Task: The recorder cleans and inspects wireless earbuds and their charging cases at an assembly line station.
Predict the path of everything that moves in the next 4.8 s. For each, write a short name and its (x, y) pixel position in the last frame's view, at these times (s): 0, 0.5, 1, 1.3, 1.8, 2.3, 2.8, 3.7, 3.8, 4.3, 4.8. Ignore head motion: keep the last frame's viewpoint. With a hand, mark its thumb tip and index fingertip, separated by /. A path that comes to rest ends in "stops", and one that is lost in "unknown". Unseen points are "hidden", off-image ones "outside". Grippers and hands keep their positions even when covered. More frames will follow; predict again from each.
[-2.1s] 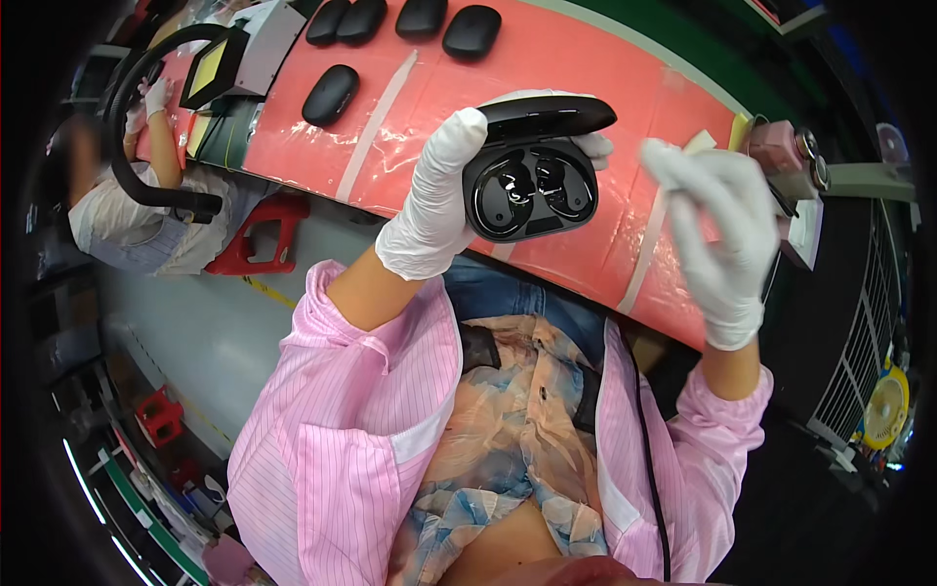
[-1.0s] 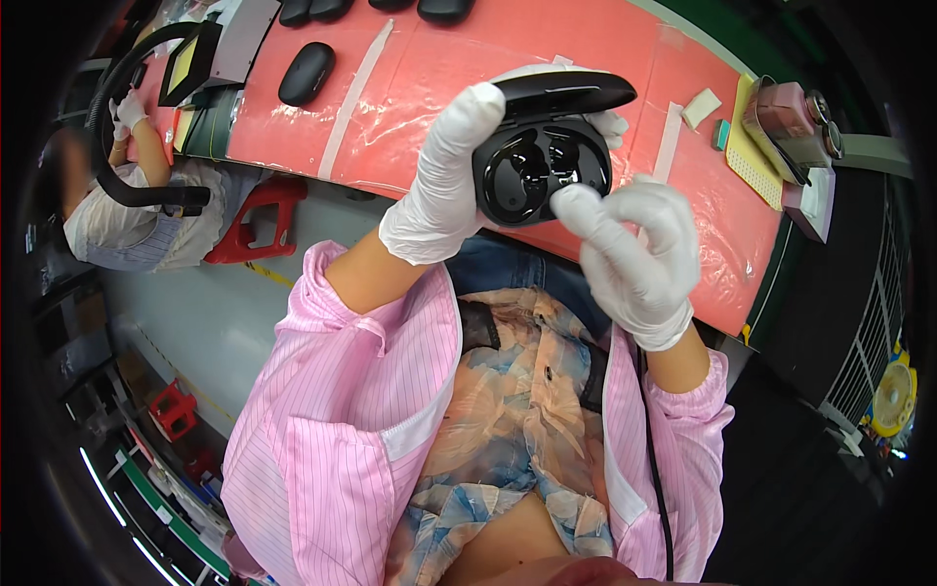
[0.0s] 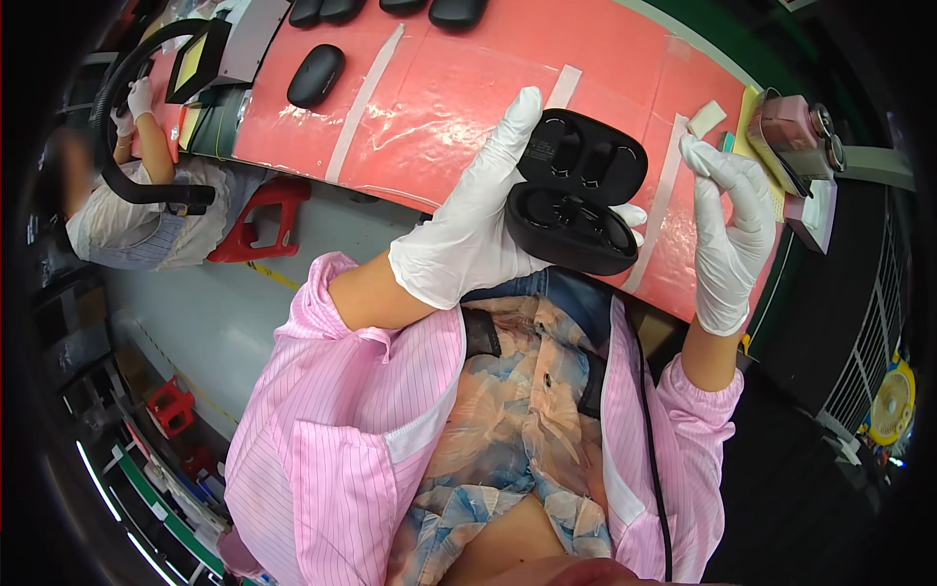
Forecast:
black earbud charging case: (577, 193) (576, 200) (582, 185) (583, 203) (593, 184) (604, 202) (594, 197) (566, 152) (565, 155) (540, 175) (540, 180)
white cleaning cloth: (693, 151) (624, 205) (623, 170) (643, 170) (643, 216) (608, 255) (636, 221) (547, 225) (552, 228) (532, 247) (561, 227)
left hand: (519, 86)/(613, 148) (531, 104)/(570, 113) (563, 142)/(600, 157) (566, 157)/(606, 177) (603, 225)/(593, 116) (618, 223)/(616, 117) (597, 213)/(608, 121) (526, 107)/(584, 114) (523, 114)/(577, 116) (516, 104)/(569, 141) (506, 79)/(657, 117)
right hand: (697, 174)/(692, 146) (663, 216)/(629, 199) (637, 202)/(631, 174) (648, 198)/(641, 162) (661, 198)/(646, 173) (616, 214)/(601, 191) (638, 197)/(631, 164) (571, 244)/(546, 223) (571, 247)/(552, 227) (572, 258)/(531, 244) (593, 238)/(561, 222)

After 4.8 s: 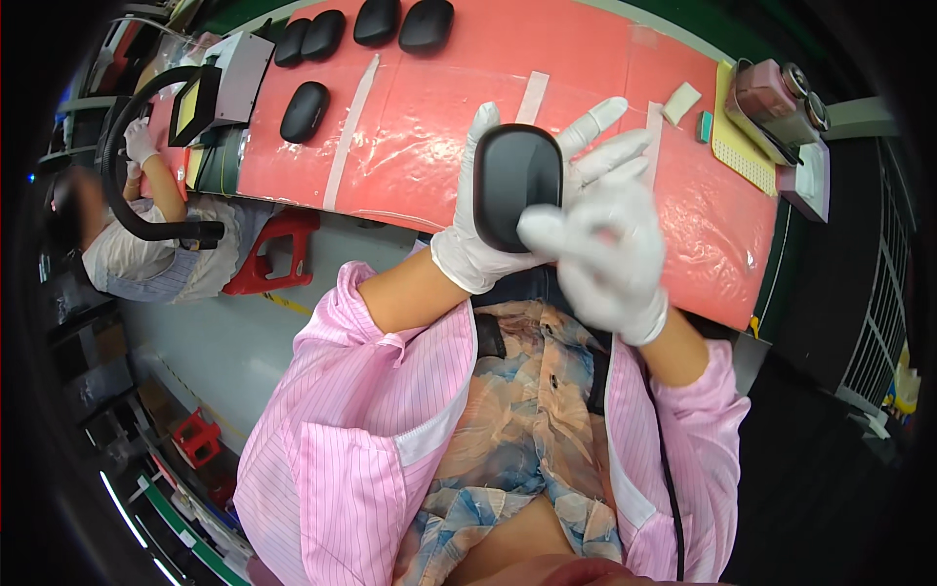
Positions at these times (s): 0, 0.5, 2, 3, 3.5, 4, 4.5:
black earbud charging case: (517, 186) (507, 170) (737, 237) (742, 227) (750, 214) stops
black earbud charging case: hidden hidden outside (595, 2) (603, 151) (605, 93) (613, 120)
black earbud charging case: hidden hidden outside outside (527, 23) stops
white cleaning cloth: (537, 229) (626, 150) stops
left hand: (469, 96)/(620, 108) (474, 101)/(549, 109) outside (589, 34)/outside (587, 182)/(616, 116) (611, 114)/(607, 71) (617, 151)/(609, 101)
right hand: (572, 235)/(533, 223) (624, 190)/(634, 147) (761, 253)/(758, 239) (765, 250)/(764, 231) (629, 187)/(667, 120) (605, 136)/(632, 84) (646, 134)/(624, 102)

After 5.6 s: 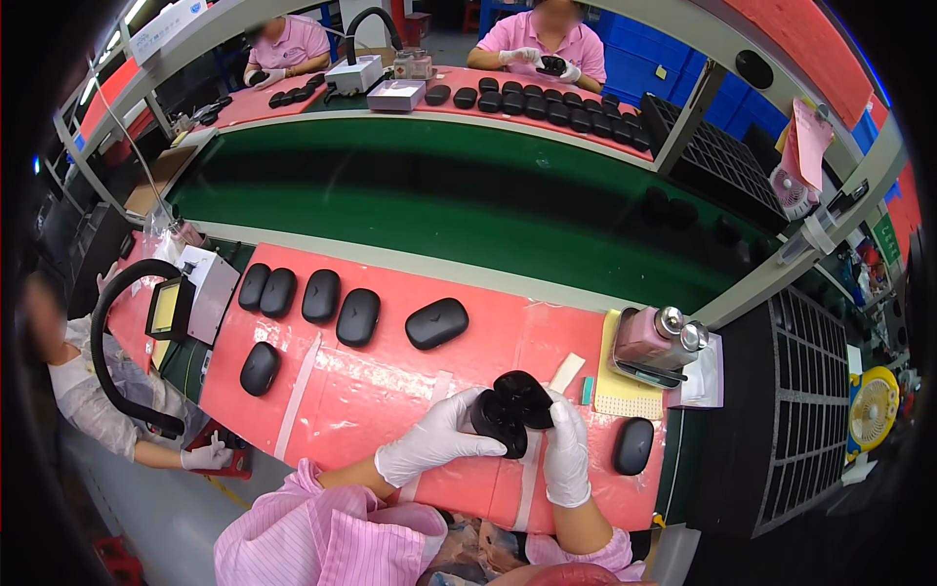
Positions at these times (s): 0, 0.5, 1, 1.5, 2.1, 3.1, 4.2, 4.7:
black earbud charging case: (509, 413) (495, 410) (497, 376) (526, 460) (332, 518) (259, 489) (434, 438) (435, 453)
white cleaning cloth: (517, 435) (517, 435) (517, 435) (509, 427) (501, 418) (694, 329) (525, 405) (524, 406)
left hand: (503, 452)/(508, 403) (496, 432)/(497, 394) (488, 407)/(495, 376) (500, 505)/(529, 437) (273, 490)/(381, 497) (205, 461)/(287, 461) (387, 394)/(468, 413) (389, 405)/(475, 425)
right hand: (557, 402)/(535, 383) (497, 438)/(505, 388) (548, 413)/(570, 375) (560, 455)/(567, 424) (500, 431)/(507, 420) (695, 334)/(693, 324) (534, 412)/(522, 401) (534, 412)/(521, 402)

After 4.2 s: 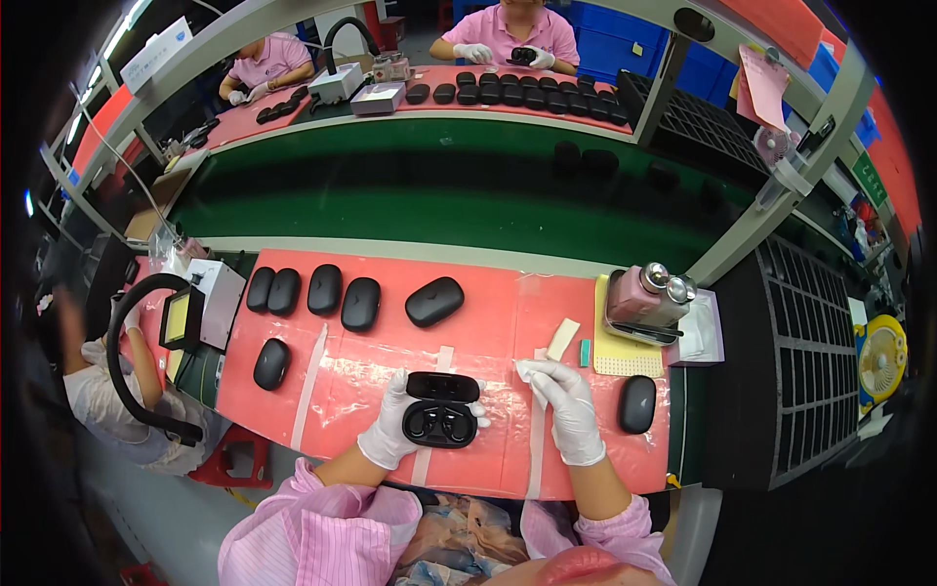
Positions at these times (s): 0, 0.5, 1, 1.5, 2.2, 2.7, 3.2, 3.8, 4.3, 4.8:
black earbud charging case: (441, 412) (442, 425) (421, 401) (412, 393) (418, 394) (409, 410) (408, 397) (417, 405) (385, 434) (237, 432)
white cleaning cloth: (526, 371) (525, 372) (512, 385) (504, 378) (511, 401) (500, 409) (486, 368) (480, 388) (482, 384) (489, 387)
left hand: (391, 371)/(472, 386) (394, 380)/(480, 396) (355, 368)/(449, 361) (344, 364)/(434, 347) (344, 364)/(442, 352) (344, 378)/(434, 368) (338, 369)/(433, 357) (354, 381)/(447, 365) (318, 402)/(413, 397) (217, 438)/(233, 425)
right hand: (534, 376)/(522, 367) (535, 376)/(521, 368) (547, 365)/(548, 340) (517, 389)/(518, 382) (516, 382)/(519, 377) (531, 402)/(531, 397) (494, 364)/(502, 342) (490, 392)/(483, 378) (492, 396)/(484, 384) (502, 395)/(489, 386)

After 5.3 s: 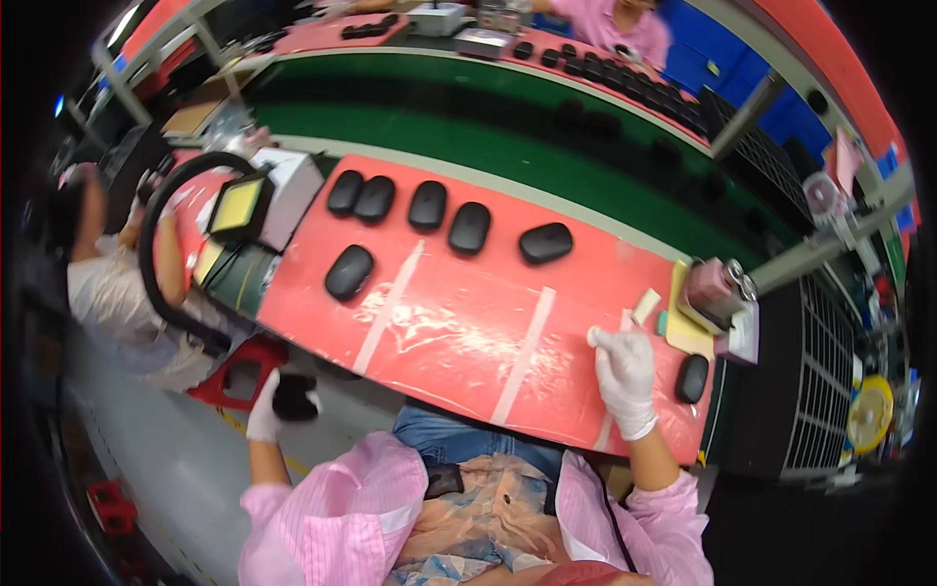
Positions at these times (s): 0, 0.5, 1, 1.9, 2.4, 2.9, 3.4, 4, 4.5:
black earbud charging case: (296, 397) (447, 358) (553, 343) (541, 364) (553, 386) (555, 380) (558, 379) (549, 382) (559, 389)
white cleaning cloth: (596, 337) (725, 265) (608, 328) (572, 373) (586, 387) (555, 399) (574, 372) (563, 368) (624, 359)
left hand: (267, 371)/(300, 379) (384, 341)/(458, 301) (514, 304)/(577, 286) (506, 313)/(575, 306) (527, 340)/(582, 341) (539, 337)/(587, 332) (549, 331)/(582, 338) (540, 340)/(571, 333) (543, 357)/(593, 336)
right hand: (610, 346)/(604, 334) (730, 275)/(727, 263) (630, 343)/(619, 323) (591, 386)/(574, 371) (604, 388)/(589, 380) (601, 401)/(577, 388) (591, 393)/(576, 383) (586, 384)/(567, 372) (631, 373)/(619, 360)

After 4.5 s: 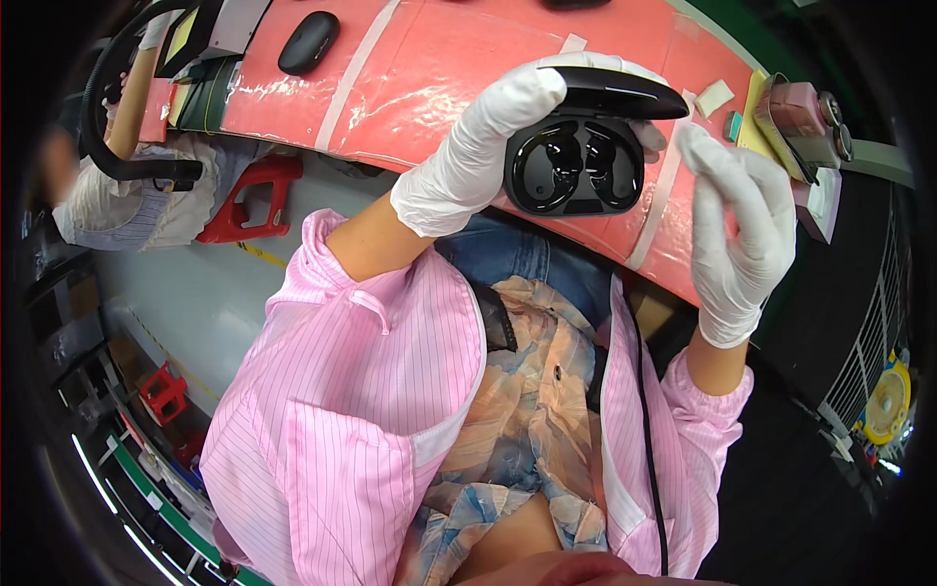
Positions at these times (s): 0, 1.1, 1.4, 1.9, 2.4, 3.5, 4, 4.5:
black earbud charging case: (580, 146) (272, 172) (375, 114) (542, 124) (562, 141) (595, 150) (580, 160) (589, 160)
white cleaning cloth: (691, 144) (585, 119) (548, 84) (603, 148) (630, 128) (668, 125) (626, 146) (547, 195)
left hand: (544, 66)/(646, 84) (216, 172)/(270, 131) (290, 67)/(423, 40) (485, 14)/(582, 67) (512, 37)/(600, 93) (582, 118)/(611, 107) (588, 176)/(596, 74) (585, 189)/(592, 72)
right hand: (698, 171)/(685, 139) (590, 136)/(582, 118) (566, 115)/(542, 88) (648, 165)/(629, 135) (673, 150)/(643, 122) (665, 148)/(659, 113) (612, 182)/(616, 140) (580, 227)/(551, 181)

